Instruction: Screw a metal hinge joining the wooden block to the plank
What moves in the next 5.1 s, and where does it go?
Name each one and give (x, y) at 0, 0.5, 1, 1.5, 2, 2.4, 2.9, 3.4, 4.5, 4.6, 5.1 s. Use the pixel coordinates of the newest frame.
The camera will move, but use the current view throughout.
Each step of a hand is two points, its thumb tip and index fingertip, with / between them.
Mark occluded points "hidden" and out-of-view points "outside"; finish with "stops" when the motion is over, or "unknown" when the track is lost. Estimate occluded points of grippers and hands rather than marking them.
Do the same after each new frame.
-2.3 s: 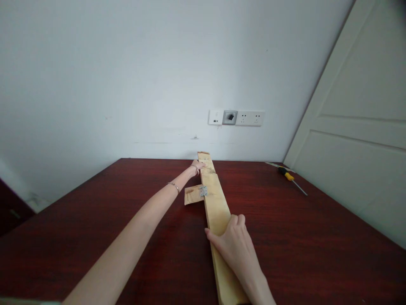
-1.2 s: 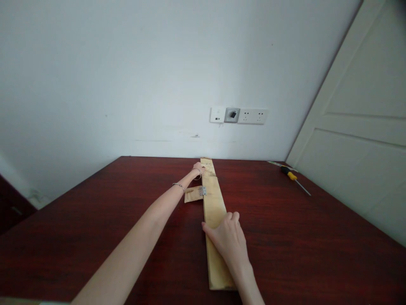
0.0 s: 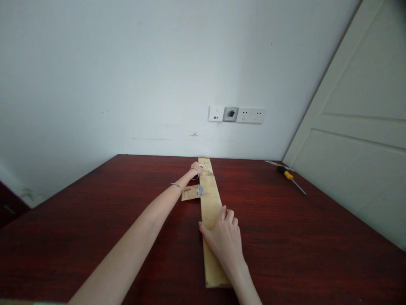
yellow and black screwdriver: (289, 176) (289, 176) (289, 176) (282, 170) (280, 164) (257, 148) (228, 139) (216, 145) (208, 157) stops
left hand: (204, 168)/(202, 168) (203, 168)/(201, 170) (192, 163)/(193, 162) (195, 168)/(195, 164) (194, 178)/(194, 178) (192, 188)/(194, 186) stops
right hand: (205, 221)/(225, 207) (248, 187)/(259, 176) (284, 175)/(293, 174) (285, 177)/(290, 174) (283, 172)/(289, 173) (261, 155)/(260, 155) (228, 146)/(227, 144) (213, 149)/(214, 148) (205, 161)/(206, 156) stops

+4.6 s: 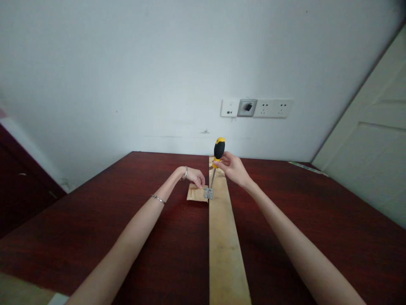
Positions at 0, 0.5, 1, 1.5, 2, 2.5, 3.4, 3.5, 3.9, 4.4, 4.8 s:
right hand: (214, 162)/(215, 157) (214, 163)/(215, 158) (215, 163)/(215, 158) (218, 160)/(218, 155) (215, 162)/(215, 156) (214, 164)/(214, 158) (210, 166)/(214, 156) (210, 167)/(215, 153) (214, 168)/(221, 138) (209, 156)/(213, 149) (211, 157)/(217, 135)

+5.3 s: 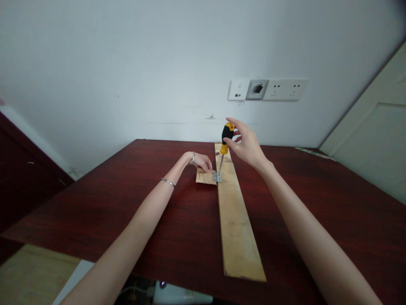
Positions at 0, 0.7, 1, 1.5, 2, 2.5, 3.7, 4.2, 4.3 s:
right hand: (228, 140)/(225, 120) (226, 139)/(224, 121) (224, 139)/(224, 123) (224, 139)/(223, 121) (225, 139)/(223, 121) (223, 140)/(218, 122) stops

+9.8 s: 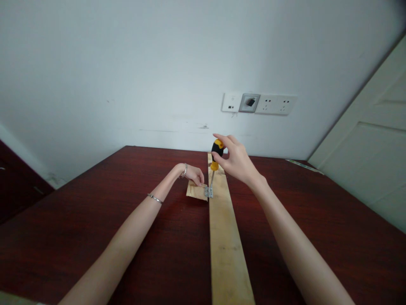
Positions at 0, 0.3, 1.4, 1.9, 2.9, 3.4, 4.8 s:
yellow and black screwdriver: (215, 163) (216, 163) (214, 162) (215, 162) (213, 163) (218, 158) (225, 184)
right hand: (214, 154)/(211, 137) (213, 153)/(212, 138) (212, 154)/(210, 140) (213, 153)/(213, 135) (212, 156)/(209, 138) (220, 149)/(218, 131) (220, 168)/(219, 164)

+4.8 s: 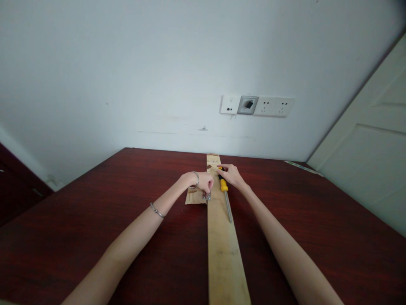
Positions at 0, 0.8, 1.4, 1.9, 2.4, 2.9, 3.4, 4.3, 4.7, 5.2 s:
left hand: (206, 193)/(207, 193) (207, 194)/(207, 193) (199, 201)/(202, 188) (195, 208)/(202, 186) (193, 208)/(202, 189) (195, 207)/(201, 188) (195, 207)/(200, 190) stops
right hand: (218, 170)/(217, 166) (216, 173)/(215, 170) (213, 177)/(216, 169) (217, 180)/(206, 169) (213, 190)/(202, 179) (211, 191)/(201, 180) (210, 189)/(201, 178) (211, 189)/(200, 179) (212, 189)/(200, 181) (211, 188)/(201, 177)

